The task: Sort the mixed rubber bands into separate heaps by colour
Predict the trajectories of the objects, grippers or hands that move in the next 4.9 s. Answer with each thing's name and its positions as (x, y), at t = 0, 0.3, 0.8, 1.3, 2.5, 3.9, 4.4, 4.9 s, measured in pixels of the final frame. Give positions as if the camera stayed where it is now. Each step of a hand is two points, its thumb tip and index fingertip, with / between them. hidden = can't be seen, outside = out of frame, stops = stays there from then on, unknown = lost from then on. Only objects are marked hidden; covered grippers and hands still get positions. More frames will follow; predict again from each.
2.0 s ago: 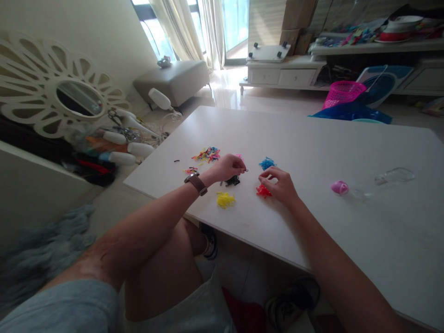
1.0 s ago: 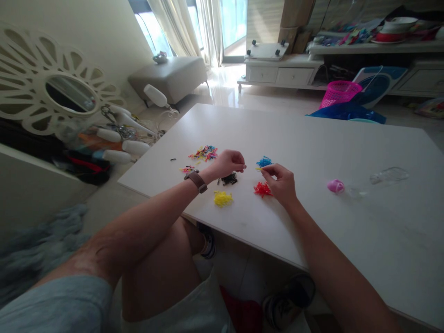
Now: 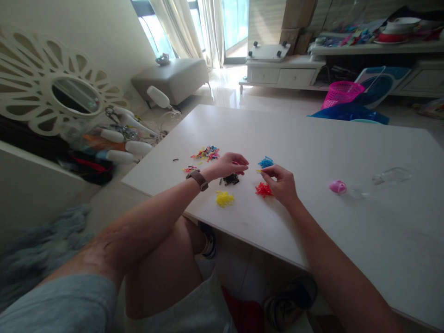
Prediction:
yellow rubber band: (259, 171) (255, 177) (228, 195) hidden hidden hidden hidden hidden
left hand: (250, 169)/(248, 167) (256, 179)/(256, 178) (225, 196)/(228, 193) (248, 182)/(248, 180) (222, 184)/(233, 174) (200, 180)/(200, 178) (190, 180)/(191, 176) (192, 180)/(189, 177)
right hand: (262, 174)/(261, 174) (260, 176)/(258, 176) (260, 175)/(259, 176) (256, 178)/(256, 178) (257, 179)/(257, 180) stops

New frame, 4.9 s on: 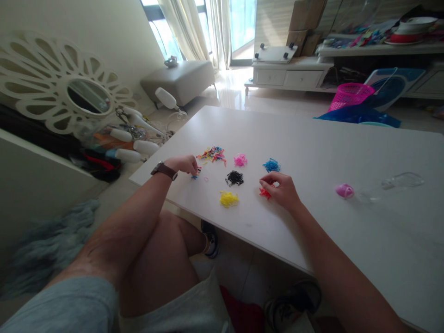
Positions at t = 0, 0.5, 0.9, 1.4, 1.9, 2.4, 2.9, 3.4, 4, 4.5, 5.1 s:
pink rubber band: (205, 179) (205, 179) (205, 179) (205, 179) (205, 179) (205, 179) (206, 179) (224, 180) (255, 182) stops
left hand: (197, 179)/(194, 176) (195, 179)/(195, 178) (197, 177)/(197, 176) (196, 178)/(198, 177) (196, 179)/(200, 174) (203, 176)/(208, 172) (203, 181)/(204, 180) (233, 177)/(230, 177) (253, 184)/(252, 183) (252, 182)/(251, 182) (248, 181)/(249, 182)

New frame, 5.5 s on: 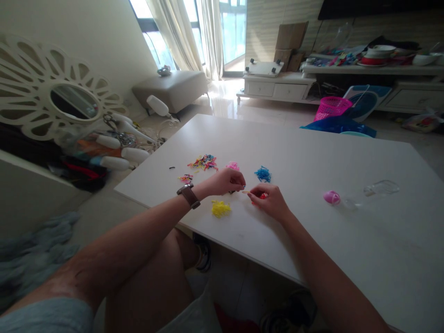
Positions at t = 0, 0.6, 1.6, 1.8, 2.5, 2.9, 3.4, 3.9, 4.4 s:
pink rubber band: (246, 192) (242, 188) hidden hidden (230, 168) hidden hidden hidden hidden
left hand: (244, 190)/(244, 188) (242, 190)/(241, 187) (236, 201)/(242, 199) (239, 201)/(248, 195) (227, 180)/(231, 169) (232, 180)/(233, 172) (248, 195)/(249, 185) (243, 177)/(241, 175) (237, 173)/(234, 173)
right hand: (250, 194)/(251, 198) (249, 194)/(250, 199) (251, 191)/(251, 195) (250, 191)/(251, 194) (253, 190)/(252, 192) (253, 190)/(252, 193) (250, 193)/(246, 194) (269, 178)/(269, 179) (270, 180)/(267, 179)

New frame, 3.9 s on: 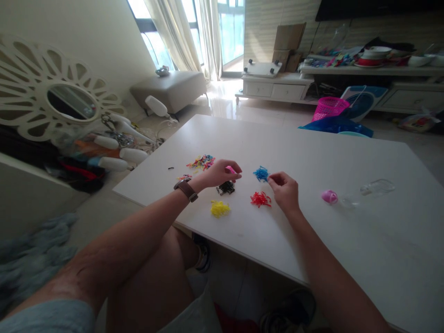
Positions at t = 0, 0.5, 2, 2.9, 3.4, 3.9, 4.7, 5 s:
left hand: (242, 177)/(240, 175) (236, 173)/(233, 173) (190, 179)/(187, 177) (191, 181)/(187, 178) (193, 178)/(189, 176) (191, 179)/(188, 178) (188, 174)/(186, 173) (194, 177)/(191, 175)

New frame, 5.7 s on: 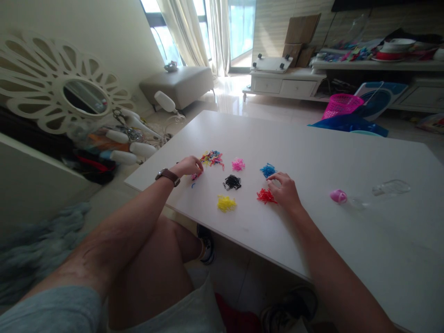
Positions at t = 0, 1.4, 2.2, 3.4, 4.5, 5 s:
left hand: (200, 174)/(202, 172) (205, 169)/(202, 168) (201, 168)/(199, 166) (200, 164)/(197, 164) (200, 167)/(200, 165) (202, 167)/(201, 166)

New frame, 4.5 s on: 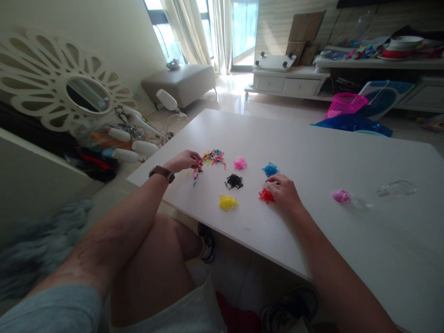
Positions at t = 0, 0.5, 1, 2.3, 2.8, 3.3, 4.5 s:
small bunch of mixed rubber bands: (198, 169) (198, 170) (198, 170) (201, 171) (203, 169) (237, 181) (236, 175)
left hand: (202, 166)/(202, 164) (204, 166)/(203, 165) (203, 165)/(199, 163) (205, 165)/(206, 166) (208, 171)/(208, 166) (242, 179)/(242, 175) (241, 171)/(240, 169)
right hand: (269, 183)/(266, 184) (268, 183)/(265, 185) (268, 183)/(264, 185) (267, 184)/(264, 187) (267, 185)/(264, 187) (256, 186)/(254, 189) (237, 202)/(234, 205)

